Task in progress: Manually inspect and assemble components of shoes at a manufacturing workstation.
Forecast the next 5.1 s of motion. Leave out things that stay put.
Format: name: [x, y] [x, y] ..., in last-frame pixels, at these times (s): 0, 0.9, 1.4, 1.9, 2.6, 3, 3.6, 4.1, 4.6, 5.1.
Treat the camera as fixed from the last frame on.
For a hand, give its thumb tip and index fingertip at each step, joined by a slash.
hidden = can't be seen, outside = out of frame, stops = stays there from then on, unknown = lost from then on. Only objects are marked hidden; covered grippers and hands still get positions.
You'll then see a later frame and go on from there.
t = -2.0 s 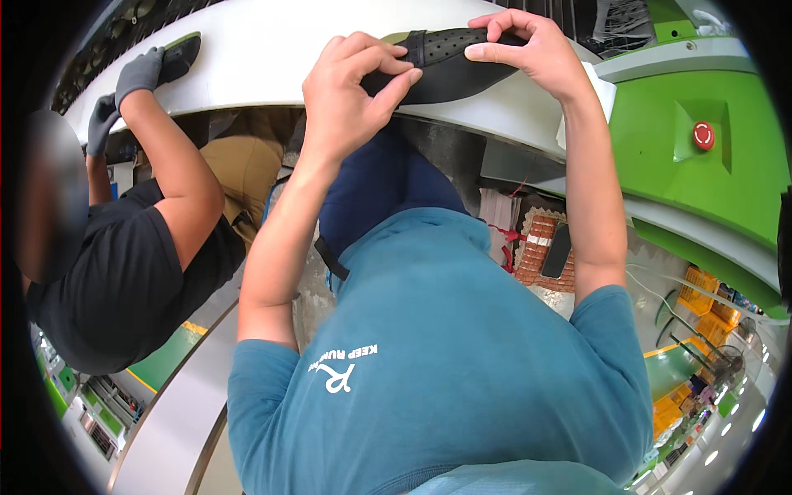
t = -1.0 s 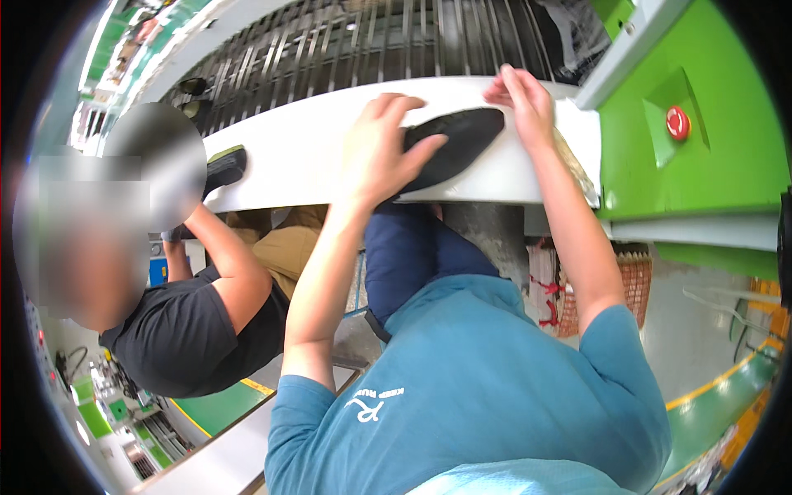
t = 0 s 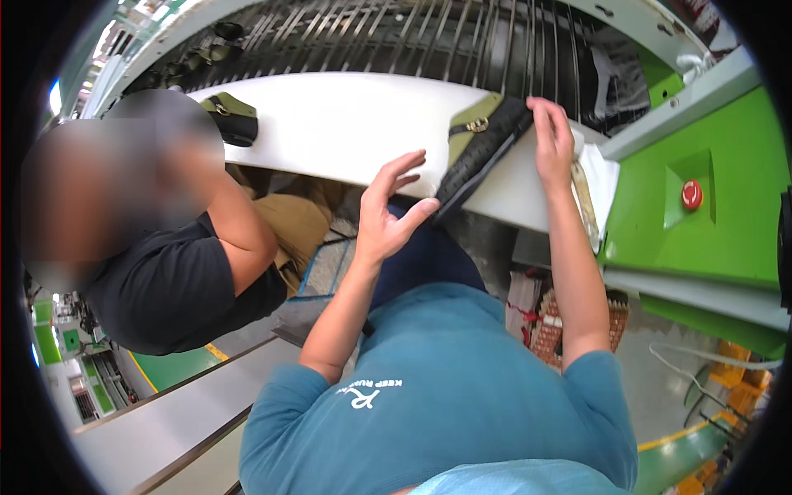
olive green and black shoe: [480, 148] [467, 155] [463, 152] [468, 145] [480, 135] [476, 129] [458, 120] [455, 113] [457, 109] [478, 126]
left hand: [437, 202]/[419, 155] [443, 172]/[436, 150] [436, 154]/[425, 140] [464, 139]/[441, 127] [477, 140]/[465, 116] [478, 138]/[464, 115] [432, 95]/[426, 118] [426, 90]/[421, 120] [424, 86]/[421, 115] [443, 99]/[436, 118]
right hand: [539, 110]/[532, 105] [471, 161]/[492, 154] [472, 155]/[494, 146] [488, 150]/[510, 143] [492, 142]/[513, 119] [494, 137]/[506, 120] [480, 86]/[494, 91] [484, 60]/[489, 66] [482, 58]/[484, 58] [524, 89]/[531, 84]

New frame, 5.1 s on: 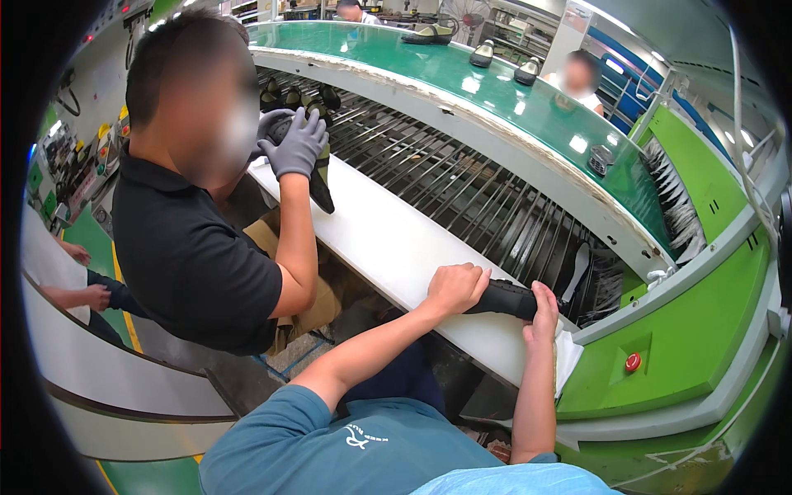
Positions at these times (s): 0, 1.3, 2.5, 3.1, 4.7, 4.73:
olive green and black shoe: [499, 298] [530, 104] [471, 77] stops
left hand: [486, 271]/[473, 282] [442, 268]/[439, 266] [438, 269]/[437, 268] [473, 90]/[476, 86] [304, 181]/[309, 178] [304, 190]/[307, 185]
right hand: [537, 282]/[540, 280] [504, 139]/[523, 117] [473, 274]/[476, 272] [475, 270]/[475, 268] [617, 155]/[629, 153] [617, 152]/[632, 150]

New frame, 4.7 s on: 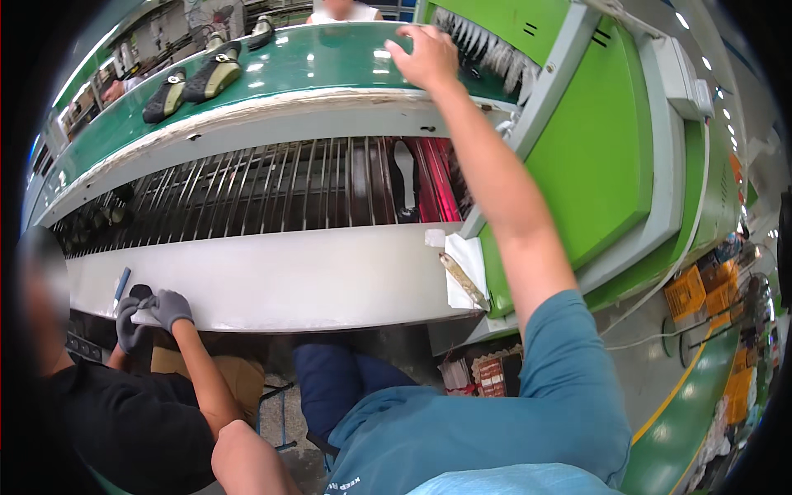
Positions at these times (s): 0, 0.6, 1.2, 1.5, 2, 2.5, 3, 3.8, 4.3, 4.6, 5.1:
black rubber outsole: hidden [434, 53] [403, 53] [384, 180] [392, 267] [392, 267] [392, 267] [391, 266] [410, 261] [435, 260] [364, 300]
olive green and black lasted shoe upper: hidden hidden [436, 186] [436, 186] [447, 172] [454, 172] [394, 174] [351, 269] [347, 275] [350, 274] [334, 268]
left hand: [155, 300]/[154, 294] [285, 478]/[292, 483] [371, 368]/[365, 364] [369, 347]/[363, 345] [364, 289]/[360, 291] [367, 294]/[359, 299] [361, 277]/[353, 268] [366, 251]/[347, 229] [355, 243]/[352, 223] [347, 239]/[355, 219] [294, 239]/[343, 215]
right hand: [385, 43]/[403, 30] [437, 65]/[455, 64] [411, 73]/[419, 67] [407, 241]/[415, 234] [422, 189]/[444, 170] [452, 186]/[469, 159] [389, 187]/[424, 162] [385, 282]/[390, 240] [419, 268]/[415, 249] [436, 261]/[435, 252] [379, 293]/[381, 298]

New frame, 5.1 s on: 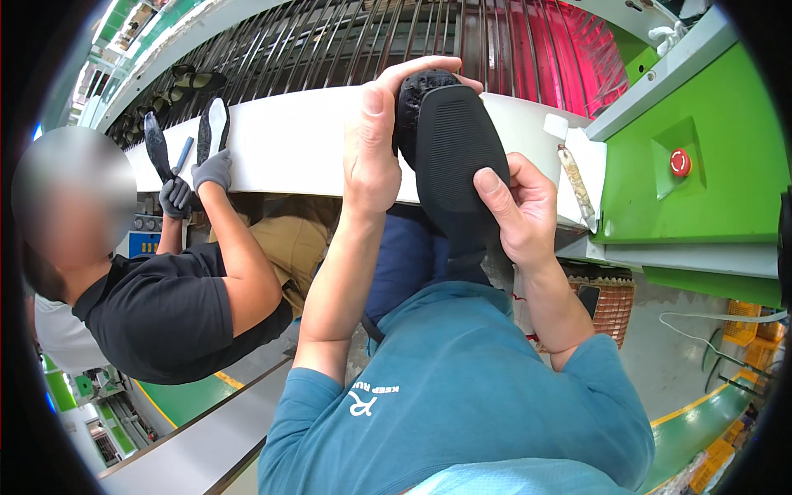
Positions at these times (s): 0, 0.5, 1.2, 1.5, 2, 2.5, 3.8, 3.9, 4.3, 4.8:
black rubber outsole: [460, 179] [458, 173] [456, 174] [456, 174] [460, 184] [454, 173] [451, 141] [443, 145] [399, 183] [395, 195]
olive green and black lasted shoe upper: [427, 130] [437, 145] [435, 150] [437, 150] [440, 161] [440, 159] [443, 137] [437, 140] [405, 159] [412, 157]
left hand: [369, 83]/[451, 64] [446, 110]/[454, 70] [440, 112]/[453, 73] [436, 110]/[453, 74] [452, 123]/[462, 91] [435, 103]/[459, 78] [404, 90]/[437, 78] [389, 94]/[430, 78] [315, 158]/[378, 125] [322, 169]/[372, 134]
right hand: [483, 176]/[483, 183] [476, 175]/[475, 179] [474, 179]/[474, 182] [476, 178]/[477, 183] [475, 188]/[479, 196] [466, 161]/[466, 165] [441, 123]/[458, 119] [441, 127]/[457, 124] [433, 168]/[442, 167] [422, 180]/[433, 175]

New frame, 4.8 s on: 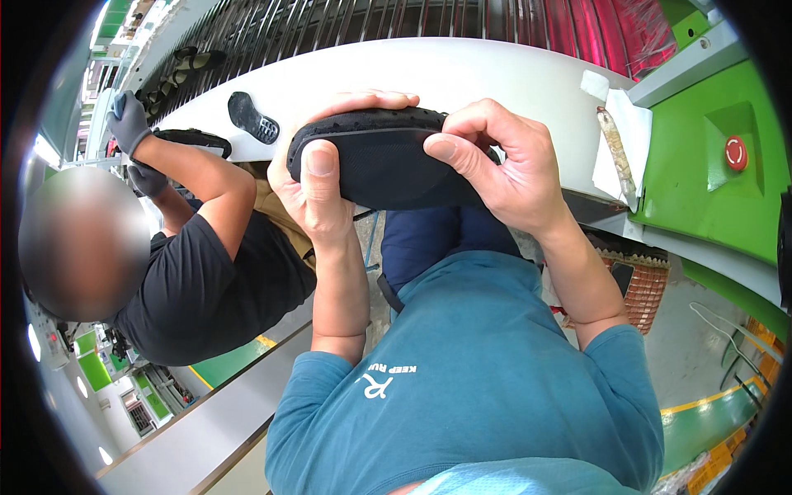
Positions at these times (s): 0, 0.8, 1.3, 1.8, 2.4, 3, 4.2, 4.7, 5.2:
black rubber outsole: [396, 170] [390, 177] [458, 127] [469, 145] [466, 216] [447, 220] [439, 120] [434, 166] [426, 168]
olive green and black lasted shoe upper: [394, 136] [388, 147] [446, 100] [438, 115] [445, 196] [426, 200] [427, 111] [432, 144] [424, 147]
left hand: [300, 152]/[365, 99] [345, 152]/[355, 117] [372, 148]/[384, 135] [458, 91]/[417, 25] [377, 120]/[447, 76] [375, 153]/[422, 92] [371, 93]/[345, 61] [412, 174]/[383, 133] [421, 175]/[385, 138]
right hand: [428, 152]/[443, 143] [411, 152]/[445, 154] [531, 97]/[525, 85] [475, 88]/[481, 76] [482, 162]/[494, 143] [463, 169]/[477, 148] [394, 93]/[413, 55] [425, 161]/[436, 137] [426, 171]/[430, 141]

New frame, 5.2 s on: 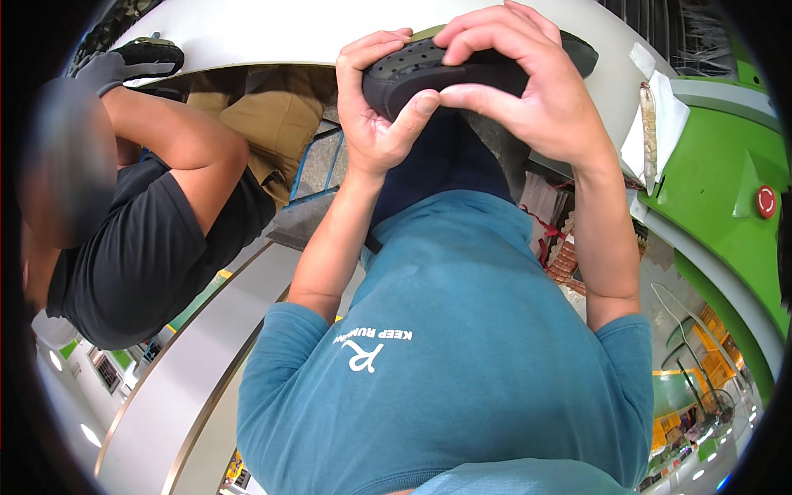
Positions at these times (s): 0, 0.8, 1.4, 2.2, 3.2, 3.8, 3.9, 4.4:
black rubber outsole: [452, 89] [448, 95] [450, 85] [501, 71] [497, 62] [480, 64] [480, 61] [498, 61]
olive green and black lasted shoe upper: [455, 62] [447, 62] [451, 48] [503, 42] [496, 27] [475, 28] [476, 24] [501, 28]
left hand: [441, 96]/[398, 42] [434, 91]/[406, 51] [420, 79]/[406, 44] [506, 72]/[498, 26] [491, 66]/[491, 24] [446, 40]/[437, 31] stops
right hand: [455, 93]/[470, 57] [445, 91]/[448, 31] [491, 69]/[502, 28] [522, 72]/[535, 21] [519, 48]/[533, 28] [495, 42]/[524, 23] [503, 37]/[522, 16] [562, 30]/[552, 20]

